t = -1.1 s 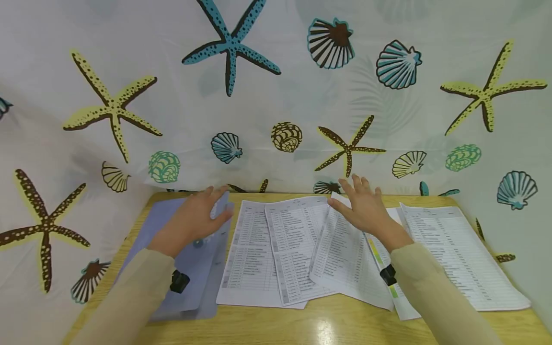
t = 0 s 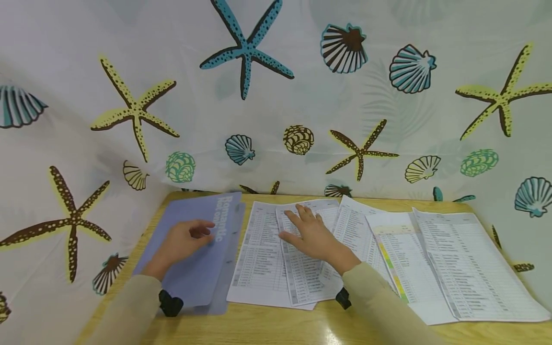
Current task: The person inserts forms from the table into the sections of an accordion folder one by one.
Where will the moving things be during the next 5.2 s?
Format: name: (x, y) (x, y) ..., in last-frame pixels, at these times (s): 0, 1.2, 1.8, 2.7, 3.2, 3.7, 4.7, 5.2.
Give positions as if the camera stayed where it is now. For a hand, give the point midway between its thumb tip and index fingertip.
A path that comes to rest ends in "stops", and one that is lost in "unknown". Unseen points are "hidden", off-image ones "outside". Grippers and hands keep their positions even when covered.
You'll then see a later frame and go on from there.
left hand: (206, 225) (208, 228) (207, 225) (210, 226) (210, 223) (211, 222) (191, 204) (173, 195)
right hand: (268, 217) (228, 244) unknown

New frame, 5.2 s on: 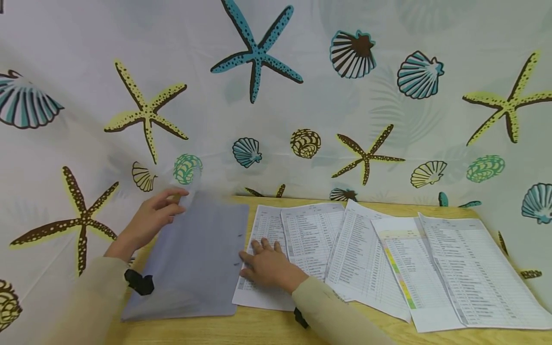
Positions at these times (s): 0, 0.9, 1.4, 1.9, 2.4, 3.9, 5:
left hand: (181, 196) (170, 189) (179, 195) stops

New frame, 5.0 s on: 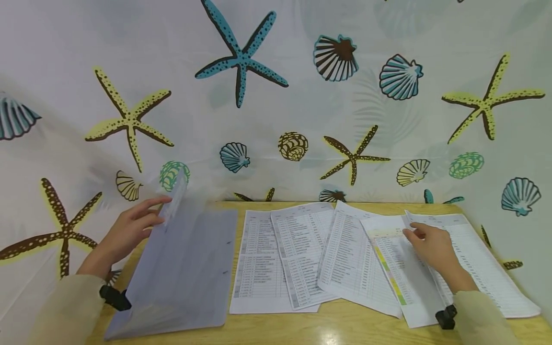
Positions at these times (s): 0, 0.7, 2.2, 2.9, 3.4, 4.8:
white printed form: (467, 263) (467, 263) (464, 263) (460, 262) (449, 253) (394, 236)
right hand: (379, 223) (435, 235) (462, 261) (466, 261) (454, 252) (402, 229)

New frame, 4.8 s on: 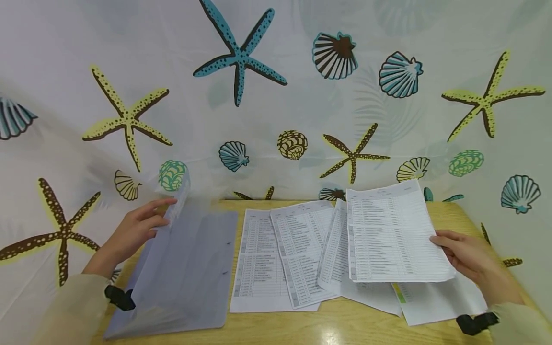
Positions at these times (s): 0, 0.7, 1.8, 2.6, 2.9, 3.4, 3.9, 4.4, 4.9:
white printed form: (393, 235) (359, 231) (305, 226) (265, 227) (253, 228) (236, 226) (224, 229) (212, 232) (203, 234)
right hand: (402, 227) (370, 217) (321, 205) (285, 202) (275, 202) (261, 199) (249, 200) (236, 201) (230, 205)

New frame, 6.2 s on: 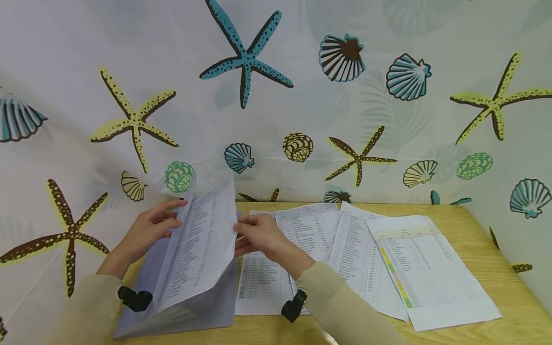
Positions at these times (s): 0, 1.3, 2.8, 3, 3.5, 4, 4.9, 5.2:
white printed form: (198, 243) (188, 248) (185, 248) stops
right hand: (223, 219) (205, 230) (197, 236) (195, 239) (195, 240) (191, 242) (185, 247) (183, 247)

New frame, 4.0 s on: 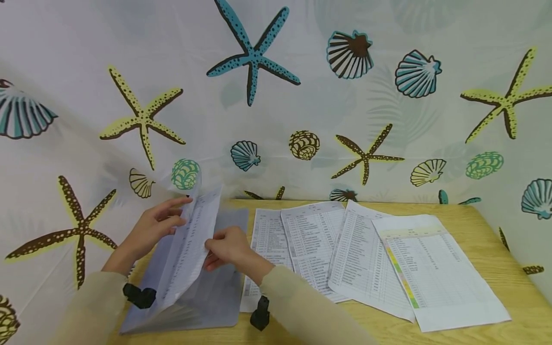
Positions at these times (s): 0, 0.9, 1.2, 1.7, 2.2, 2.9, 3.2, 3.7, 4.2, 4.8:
right hand: (198, 239) (191, 244) (189, 244) (193, 240) (195, 239) (195, 228) (195, 223) (190, 235) (191, 238) (215, 223)

